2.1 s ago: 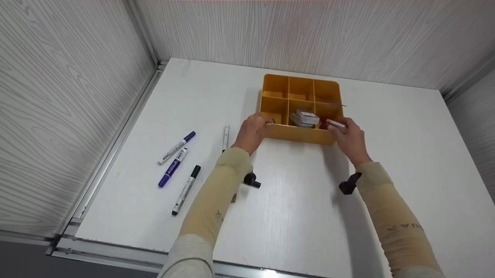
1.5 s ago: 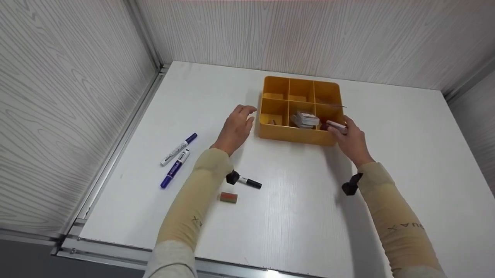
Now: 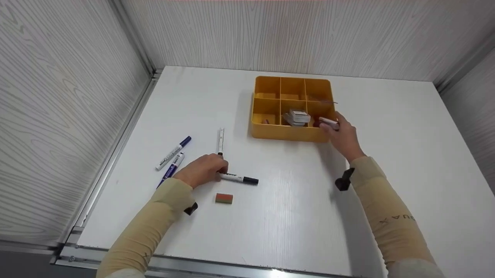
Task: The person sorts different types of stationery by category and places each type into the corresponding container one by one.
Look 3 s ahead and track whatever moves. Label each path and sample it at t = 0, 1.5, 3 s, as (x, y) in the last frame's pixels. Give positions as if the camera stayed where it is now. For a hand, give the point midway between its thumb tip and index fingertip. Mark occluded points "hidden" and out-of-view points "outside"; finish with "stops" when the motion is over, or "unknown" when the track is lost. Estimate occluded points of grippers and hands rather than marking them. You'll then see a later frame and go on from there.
white marker with black cap: (238, 178) (305, 113) hidden
left hand: (219, 173) (285, 111) (314, 120)

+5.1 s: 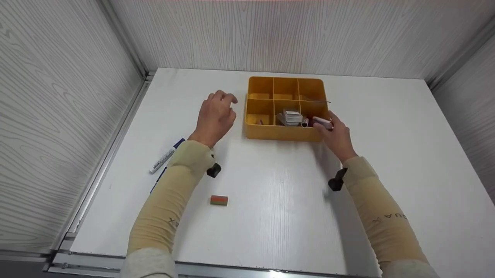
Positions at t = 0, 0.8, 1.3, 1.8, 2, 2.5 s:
slim white marker with black cap: hidden (212, 146) (214, 148) (218, 137) (223, 128) (250, 104)
left hand: (231, 102) (210, 142) (209, 147) (213, 139) (219, 132) (244, 111)

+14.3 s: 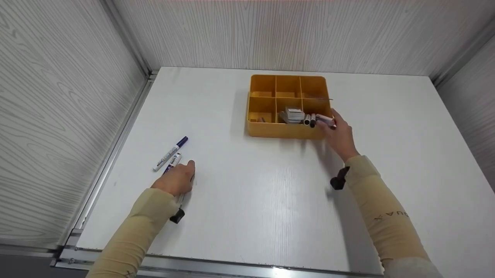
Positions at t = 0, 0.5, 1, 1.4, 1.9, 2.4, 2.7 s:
printed white marker with black cap and end: (183, 195) (186, 192) (210, 164) (221, 155) (244, 133) (265, 111) (278, 108)
left hand: (188, 174) (190, 175) (206, 164) (218, 151) (238, 136) (257, 119) (273, 111)

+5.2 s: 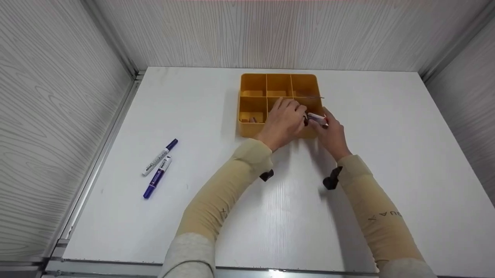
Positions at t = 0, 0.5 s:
left hand: (300, 110) (274, 108)

